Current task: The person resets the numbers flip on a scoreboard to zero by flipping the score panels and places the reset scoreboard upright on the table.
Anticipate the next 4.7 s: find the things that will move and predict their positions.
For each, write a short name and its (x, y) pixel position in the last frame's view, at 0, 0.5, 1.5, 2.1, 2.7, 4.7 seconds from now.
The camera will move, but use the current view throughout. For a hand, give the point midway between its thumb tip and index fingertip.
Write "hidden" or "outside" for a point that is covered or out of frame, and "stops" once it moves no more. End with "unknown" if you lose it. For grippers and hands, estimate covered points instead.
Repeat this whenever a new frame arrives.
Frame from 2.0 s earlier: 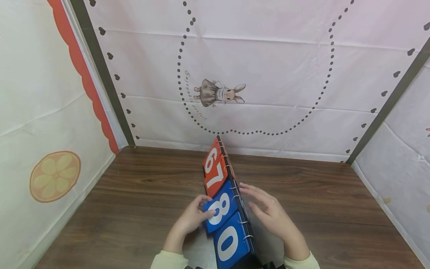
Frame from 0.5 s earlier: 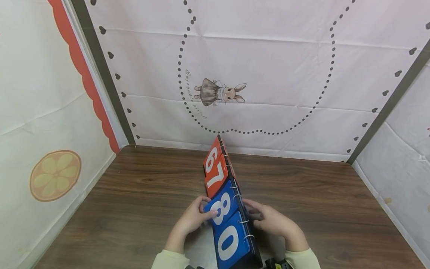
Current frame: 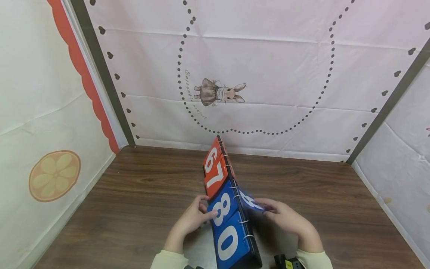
blue 8/7 number card: (251, 201) (258, 195) (261, 189) (263, 180) (256, 175) hidden
left hand: (205, 204) (204, 203) (222, 198) stops
right hand: (249, 205) (266, 190) (247, 199) (252, 194) (245, 191) unknown

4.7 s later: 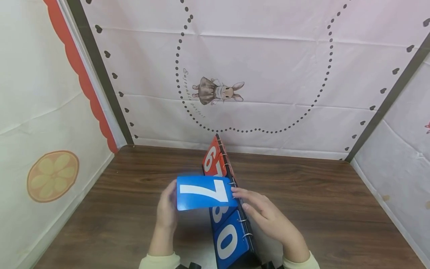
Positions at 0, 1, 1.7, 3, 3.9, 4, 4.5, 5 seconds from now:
blue 8/7 number card: hidden (210, 204) (216, 207) (220, 206) stops

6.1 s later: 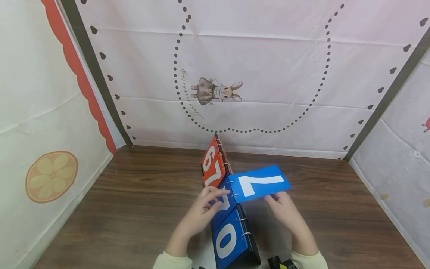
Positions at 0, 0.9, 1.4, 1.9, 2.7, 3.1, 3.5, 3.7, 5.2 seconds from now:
blue 7/6 number card: (259, 184) (241, 169) (207, 184) (203, 192) (212, 201) (213, 203) (214, 204) (215, 205) (220, 204)
left hand: (218, 196) (218, 196) (215, 196) (169, 188) (187, 191) (193, 196) (195, 199) (196, 201) (204, 202)
right hand: (253, 188) (237, 192) (229, 199) (226, 201) (235, 195) (236, 194) (237, 192) (237, 193) (235, 204)

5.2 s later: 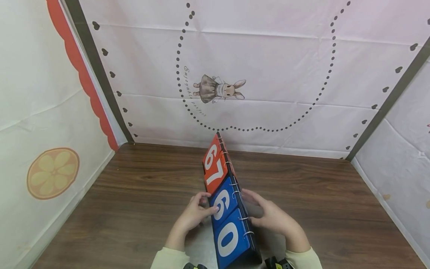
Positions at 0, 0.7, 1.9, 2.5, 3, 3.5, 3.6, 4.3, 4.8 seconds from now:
blue 6/5 number card: hidden hidden (259, 183) (262, 182) (262, 178) (259, 174) (255, 171) (234, 174) (216, 176)
left hand: (206, 200) (205, 199) (205, 190) (216, 191) (219, 193) (219, 194) (219, 194) (219, 194) (216, 191)
right hand: (236, 203) (241, 202) (266, 180) (254, 187) (258, 186) (253, 182) (251, 182) (238, 190) (231, 195)

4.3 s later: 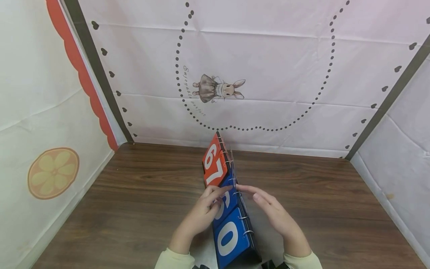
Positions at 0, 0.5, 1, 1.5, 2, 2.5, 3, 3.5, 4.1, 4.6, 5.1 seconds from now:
blue 6/5 number card: (234, 173) (217, 178) (208, 187) (210, 197) (211, 199) (216, 202) (222, 203) (223, 202) stops
left hand: (219, 194) (216, 190) (172, 178) (175, 188) (181, 196) (189, 197) (199, 201) (203, 203) (199, 200) stops
right hand: (238, 189) (231, 194) (228, 196) (227, 196) (243, 185) (244, 185) (242, 187) (238, 193) (235, 203) (236, 207) (243, 205)

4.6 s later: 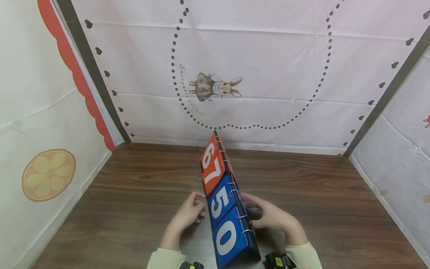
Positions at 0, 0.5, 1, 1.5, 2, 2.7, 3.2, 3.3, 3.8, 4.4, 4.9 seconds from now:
blue 5/4 number card: hidden (247, 204) (255, 184) (258, 185) (258, 173) (230, 172) (210, 177) (208, 178) (204, 183) (203, 190) (204, 196)
left hand: (196, 199) (196, 199) (196, 195) (209, 191) (216, 193) (217, 194) (215, 192) (213, 193) (169, 184) (170, 184) (174, 191)
right hand: (235, 206) (241, 204) (262, 181) (247, 192) (245, 186) (232, 192) (227, 196) (227, 196) (227, 195) (226, 196) (227, 192)

